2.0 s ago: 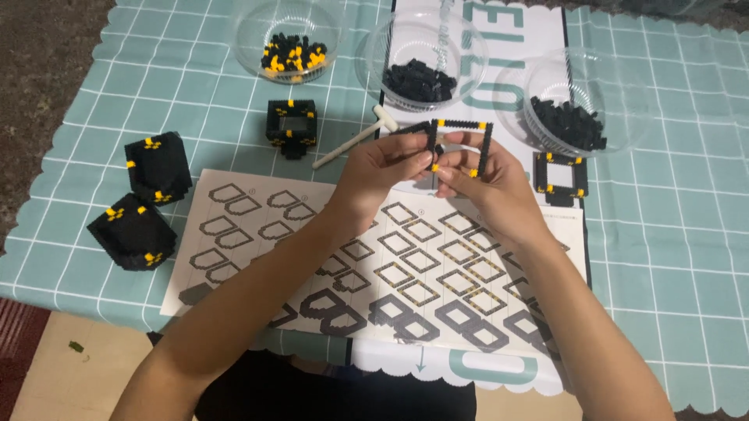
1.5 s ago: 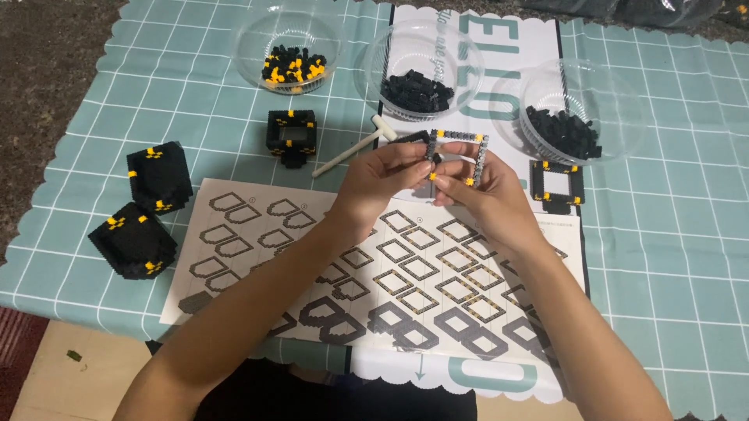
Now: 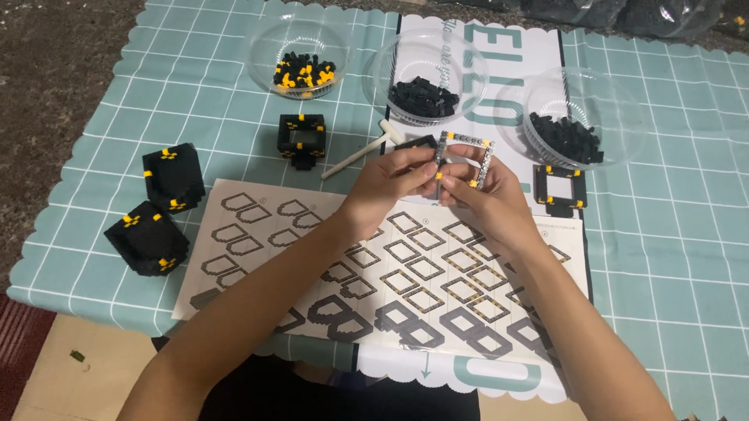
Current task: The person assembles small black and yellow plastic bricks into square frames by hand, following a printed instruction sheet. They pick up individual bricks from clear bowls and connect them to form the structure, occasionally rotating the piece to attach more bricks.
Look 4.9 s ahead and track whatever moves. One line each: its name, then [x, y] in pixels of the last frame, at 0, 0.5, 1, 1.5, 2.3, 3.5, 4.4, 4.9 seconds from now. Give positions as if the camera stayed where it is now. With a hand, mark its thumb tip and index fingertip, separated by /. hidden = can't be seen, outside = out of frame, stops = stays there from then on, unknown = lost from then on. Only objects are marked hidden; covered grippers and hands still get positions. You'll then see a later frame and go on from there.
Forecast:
black and yellow brick frame: [463, 159] [463, 159] [463, 159] [462, 160] [461, 162] [454, 155] stops
right hand: [443, 182]/[448, 152] [443, 181]/[449, 151] [441, 182]/[449, 149] [440, 187]/[449, 154] [441, 187]/[450, 152] [456, 170]/[456, 159] stops

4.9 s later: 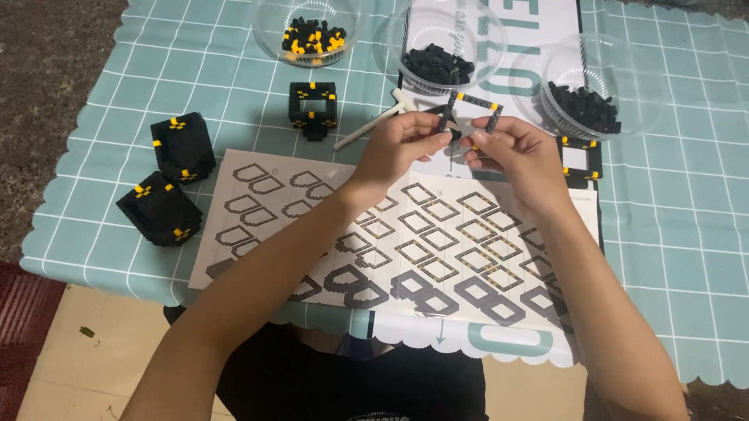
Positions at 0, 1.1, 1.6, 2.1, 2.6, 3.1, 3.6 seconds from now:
black and yellow brick frame: [468, 120] [466, 120] [471, 113] [471, 114] [470, 114] [469, 113] [453, 129]
left hand: [449, 136]/[444, 126] [449, 136]/[441, 117] [450, 141]/[440, 111] [452, 145]/[445, 113] [451, 143]/[443, 113] [451, 140]/[443, 116] [443, 116]/[441, 103]
right hand: [475, 137]/[473, 127] [476, 137]/[472, 126] [479, 147]/[482, 119] [474, 149]/[481, 120] [474, 148]/[482, 121] [475, 147]/[482, 121] [461, 161]/[465, 136]

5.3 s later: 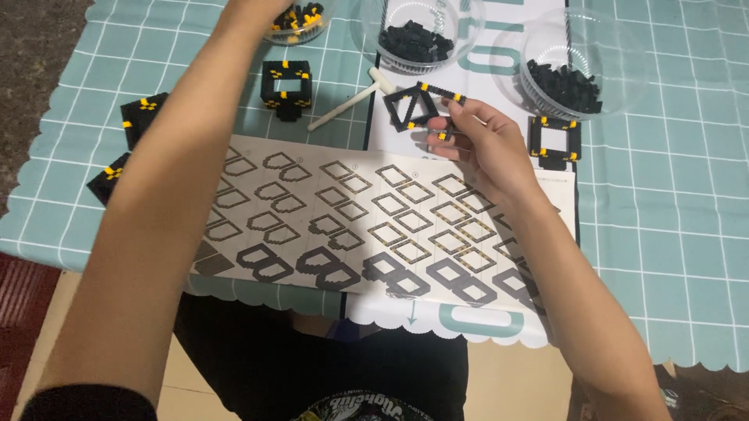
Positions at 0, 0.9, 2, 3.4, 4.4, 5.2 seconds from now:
black and yellow brick frame: [444, 113] [444, 93] [425, 98] [425, 100] [418, 106] [436, 95]
tiny black brick: hidden [429, 110] [434, 121] [433, 123] [432, 125] hidden
left hand: outside [420, 108]/[425, 103] [426, 121]/[429, 107] [421, 123]/[422, 115] [424, 128]/[425, 122] [404, 89]/[393, 60]
right hand: [452, 106]/[440, 106] [459, 113]/[450, 109] [453, 125]/[437, 120] [450, 128]/[437, 120] [448, 129]/[436, 120] [440, 128]/[437, 111]

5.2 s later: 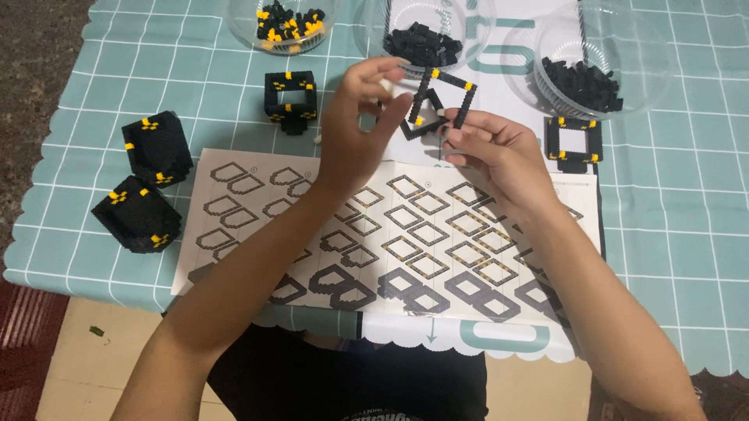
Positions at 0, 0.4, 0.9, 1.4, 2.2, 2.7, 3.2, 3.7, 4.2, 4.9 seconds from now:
black and yellow brick frame: [442, 102] [440, 105] [440, 107] [446, 110] [460, 94] [455, 94] [459, 98] [441, 109] [435, 101] [434, 101]
short black brick: hidden hidden hidden hidden hidden hidden outside [442, 111] [436, 124] [430, 123]
left hand: [409, 99]/[396, 67] [412, 103]/[414, 98] [415, 108]/[414, 100] [419, 115]/[418, 105] [570, 54]/[605, 73] [559, 49]/[599, 59] [581, 5]/[598, 5] [430, 118]/[437, 97] [435, 125]/[435, 121] [427, 126]/[428, 109]
right hand: [448, 137]/[444, 117] [450, 137]/[450, 120] [448, 143]/[450, 125] [449, 141]/[454, 119] [460, 142]/[467, 136] [461, 139]/[465, 136] [465, 128]/[462, 112] [454, 127]/[446, 118] [456, 125]/[443, 121] [454, 127]/[441, 121]

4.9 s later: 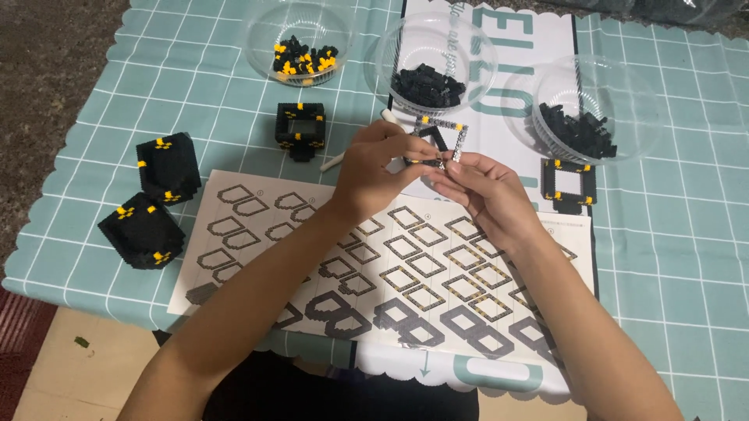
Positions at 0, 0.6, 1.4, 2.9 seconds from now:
left hand: [430, 164]/[431, 149] [428, 165]/[431, 151] [424, 164]/[434, 147] [442, 177]/[429, 125]
right hand: [454, 166]/[442, 160] [452, 168]/[441, 160] [444, 169]/[436, 160] [454, 169]/[460, 148]

